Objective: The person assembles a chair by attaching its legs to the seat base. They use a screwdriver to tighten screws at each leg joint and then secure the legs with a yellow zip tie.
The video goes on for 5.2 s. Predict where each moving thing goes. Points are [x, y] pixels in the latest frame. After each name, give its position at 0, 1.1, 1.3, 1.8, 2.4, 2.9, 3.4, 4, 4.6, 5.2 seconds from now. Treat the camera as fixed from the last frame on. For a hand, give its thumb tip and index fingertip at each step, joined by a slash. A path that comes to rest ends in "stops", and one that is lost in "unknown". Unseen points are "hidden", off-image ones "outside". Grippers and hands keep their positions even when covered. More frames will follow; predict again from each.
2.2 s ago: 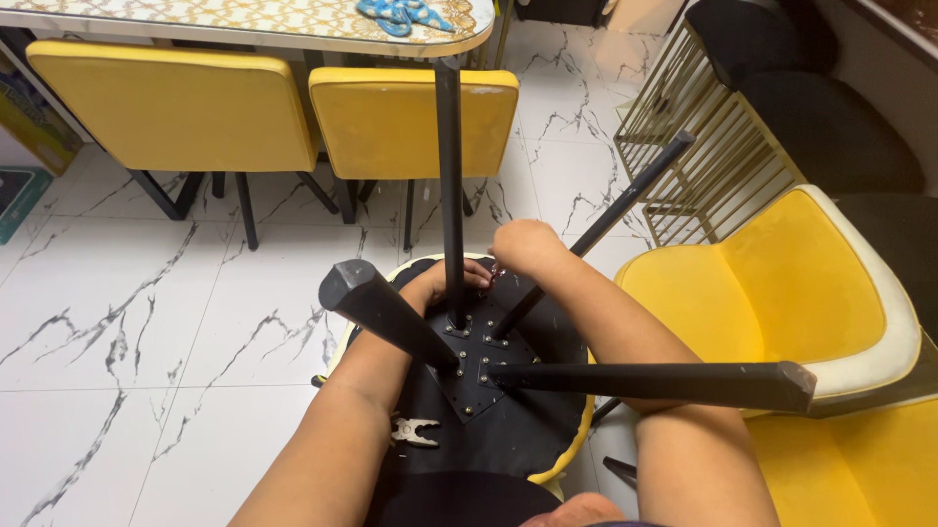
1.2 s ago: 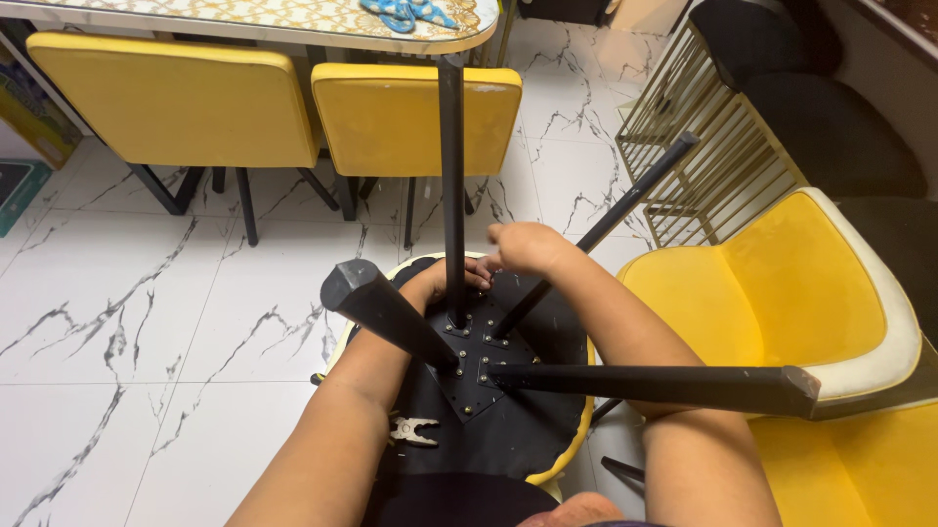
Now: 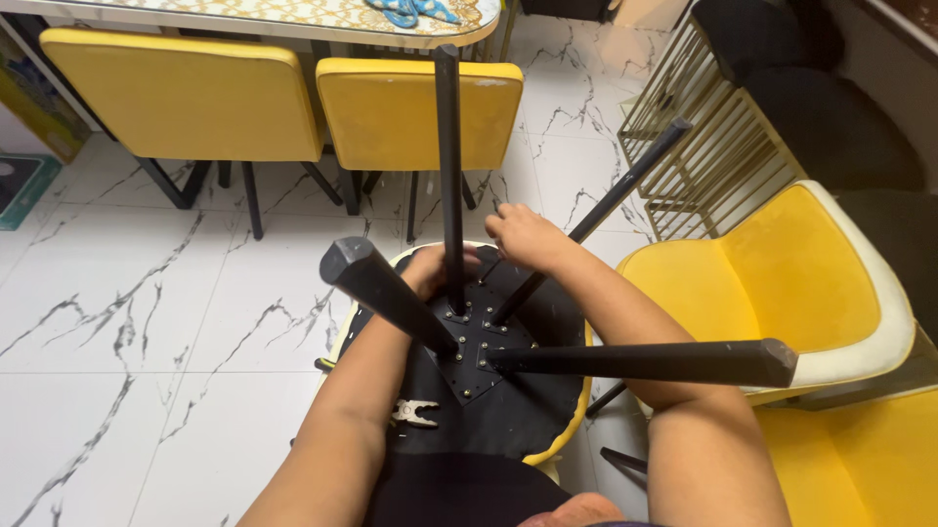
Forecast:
red-handled screwdriver: hidden [497, 259] [500, 253] [502, 241] [498, 255] [508, 253] [497, 270] [453, 256] [436, 266] [414, 279]
left hand: [453, 233]/[471, 253] [502, 266]/[505, 260] [497, 266]/[498, 258] [495, 259]/[494, 247] [503, 264]/[495, 253] [501, 267]/[497, 258] [455, 278]/[461, 275] [445, 290]/[450, 286] [423, 285]/[428, 279] [428, 292]/[430, 282]
right hand: [503, 244]/[497, 233] [493, 245]/[517, 239] [492, 251]/[512, 242] [492, 247]/[507, 231] [495, 250]/[508, 244] [498, 254]/[516, 243] [498, 274]/[505, 262] [506, 256]/[504, 251] [485, 321]/[470, 306] [423, 230]/[410, 235]

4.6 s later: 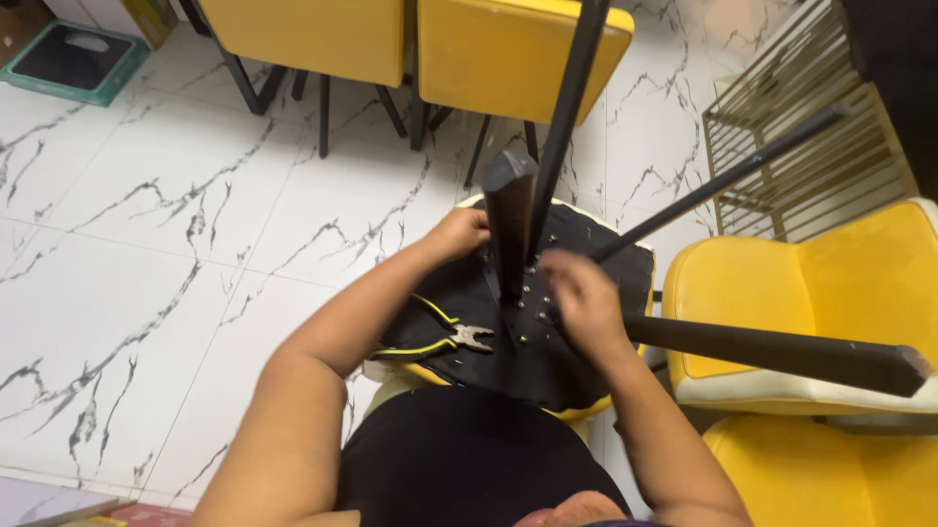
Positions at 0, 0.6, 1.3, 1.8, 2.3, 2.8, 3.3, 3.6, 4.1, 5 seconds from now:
red-handled screwdriver: [515, 218] [497, 225] hidden hidden hidden hidden [526, 215] hidden hidden hidden
left hand: [492, 235]/[497, 230] [499, 242]/[501, 233] [496, 240]/[497, 240] [499, 245]/[507, 237] [499, 244]/[503, 239] [521, 242]/[528, 228] [522, 233]/[531, 223] [524, 229]/[528, 212] [523, 219]/[525, 211] [522, 228]/[521, 217]
right hand: [561, 281]/[550, 263] [519, 176]/[503, 180] [511, 177]/[506, 169] [531, 182]/[519, 183] [524, 177]/[518, 178] [501, 181]/[498, 187] [518, 167]/[516, 172] [517, 169]/[516, 173] stops

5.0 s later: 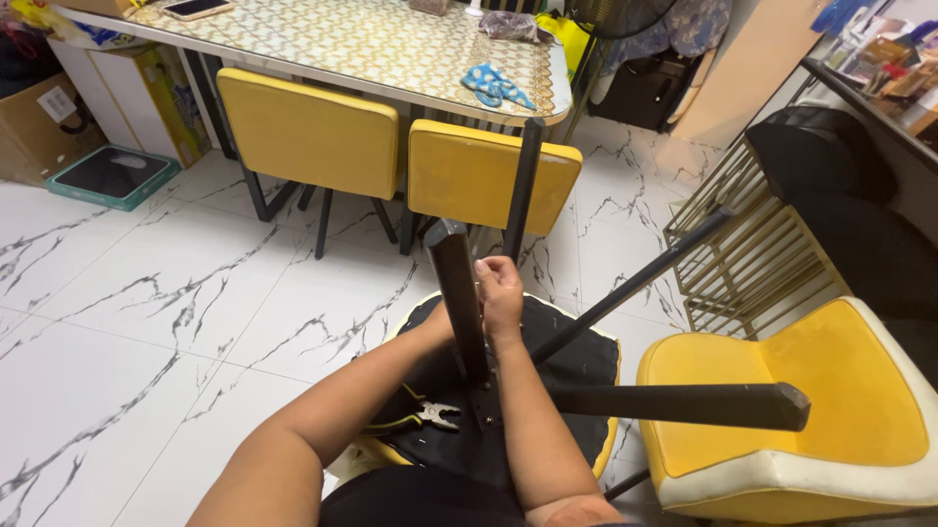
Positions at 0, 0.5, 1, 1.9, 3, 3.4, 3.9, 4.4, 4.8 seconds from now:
left hand: [491, 315]/[491, 307] [485, 313]/[485, 302] [477, 311]/[473, 304] [486, 313]/[489, 297] [475, 307]/[470, 300] [476, 307]/[473, 289] [473, 305]/[480, 296] [484, 304]/[487, 291] [487, 302]/[484, 300]
right hand: [479, 265]/[477, 266] [482, 272]/[486, 268] [484, 264]/[483, 262] [477, 261]/[473, 263] [473, 274]/[485, 273] [471, 275]/[480, 271] [473, 289]/[473, 273] stops

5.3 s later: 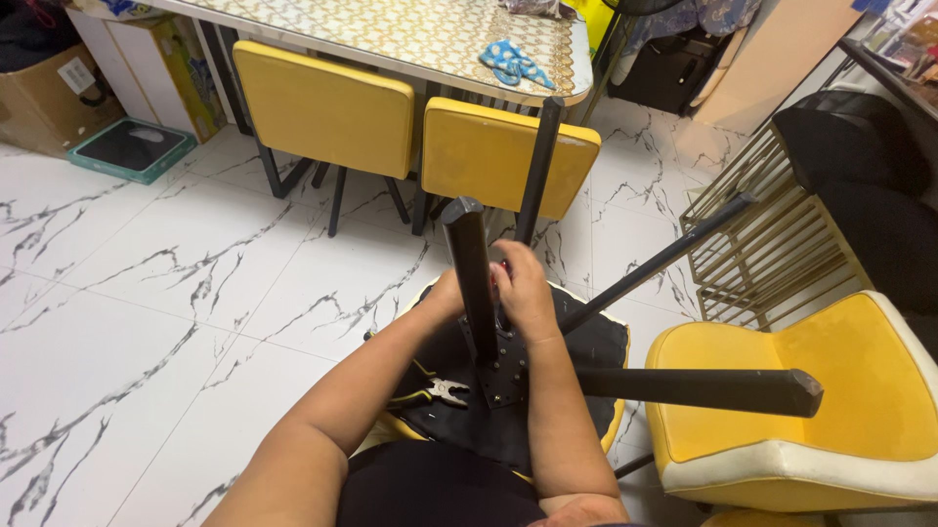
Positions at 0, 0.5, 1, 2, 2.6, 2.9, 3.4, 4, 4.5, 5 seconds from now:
red-handled screwdriver: [506, 272] [498, 263] [501, 269] hidden [499, 276] [507, 269] [504, 271] [504, 295] [526, 307] [531, 312]
left hand: [496, 289]/[495, 280] [490, 287]/[496, 278] [499, 278]/[495, 270] [500, 293]/[501, 281] [496, 290]/[497, 288] [502, 284]/[504, 287] [497, 292]/[495, 286] [446, 304]/[459, 295] [465, 331]/[469, 325] [462, 329]/[464, 322]
right hand: [494, 264]/[500, 247] [486, 264]/[492, 256] [488, 261]/[495, 260] [486, 272]/[484, 257] [495, 271]/[491, 259] [493, 268]/[505, 261] [490, 271]/[504, 259] [511, 300]/[511, 292] [528, 312]/[532, 300] [536, 318]/[541, 307]

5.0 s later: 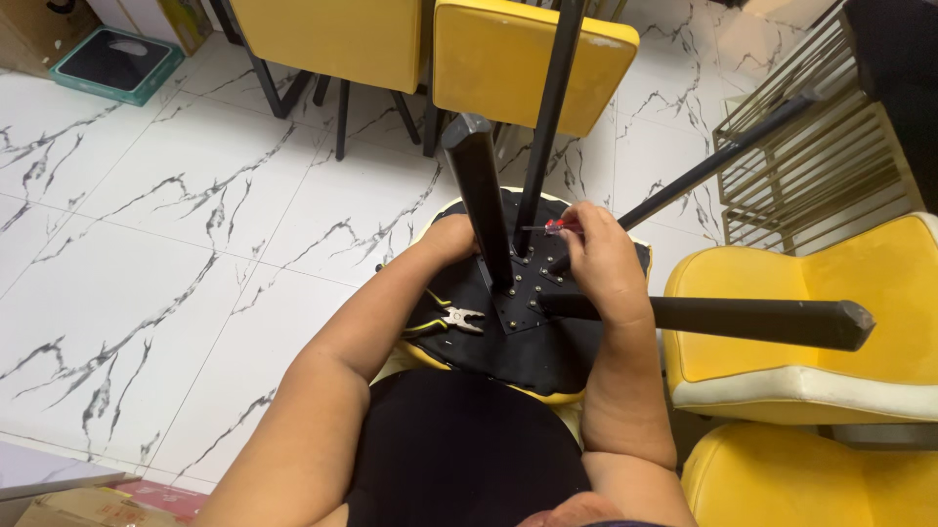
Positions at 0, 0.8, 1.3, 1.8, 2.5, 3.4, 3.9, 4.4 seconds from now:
red-handled screwdriver: [555, 227] [542, 293] [510, 298] [476, 305] [487, 308] stops
pliers with yellow and black handles: [444, 318] [444, 318] [444, 310] [462, 302] [595, 335] [678, 288] [623, 233] [692, 271]
left hand: [481, 247]/[482, 240] [478, 251]/[479, 244] [445, 330]/[443, 302] [463, 328]/[441, 295] [577, 341]/[604, 330] [468, 273]/[467, 269] [550, 236]/[563, 232] [488, 247]/[507, 236]
right hand: [562, 232]/[569, 220] [554, 299]/[559, 286] [523, 319]/[529, 313] [484, 362]/[482, 333] [639, 329]/[583, 318] [695, 290]/[702, 254] [615, 262]/[622, 206] [675, 299]/[664, 276]

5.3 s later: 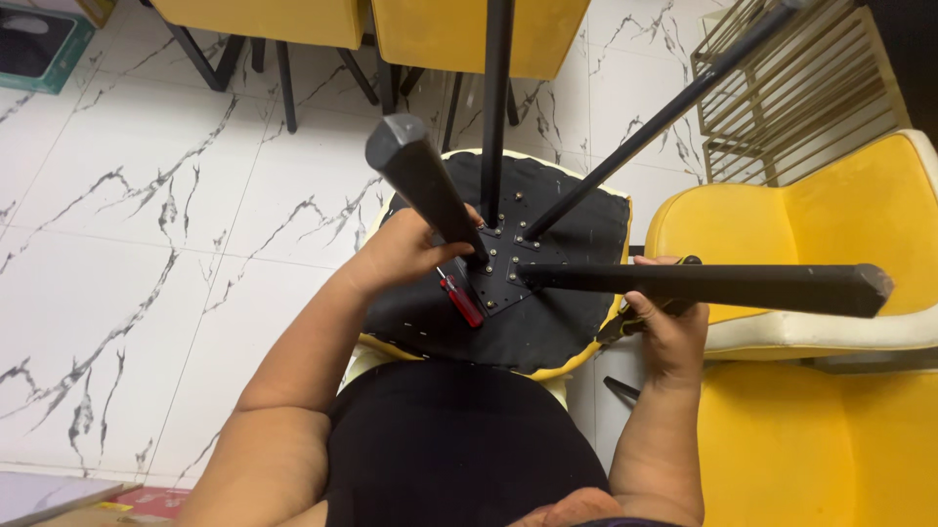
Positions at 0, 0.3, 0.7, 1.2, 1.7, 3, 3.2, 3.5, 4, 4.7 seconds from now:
pliers with yellow and black handles: [640, 310] [643, 312] [647, 315] [640, 323] [649, 304] hidden hidden hidden hidden [612, 254]
chair with four black metal legs on a swivel plate: [503, 255] [501, 259] [505, 257] [506, 255] [503, 240] [509, 251] [515, 259] stops
left hand: [466, 251]/[475, 220] [464, 255]/[472, 225] [466, 253]/[472, 226] [456, 251]/[465, 230] [450, 239]/[460, 218] [620, 332]/[665, 271] [646, 334]/[671, 315] [656, 339]/[676, 317] [646, 329]/[671, 308] [645, 335]/[661, 319]
right hand: [625, 296]/[645, 269] [623, 305]/[642, 274] [621, 315]/[636, 283] [606, 338]/[618, 298] [608, 343]/[610, 297] [586, 266]/[584, 266] [593, 265]/[587, 271] [600, 257]/[589, 262] [598, 295]/[615, 270] [592, 272]/[602, 261]

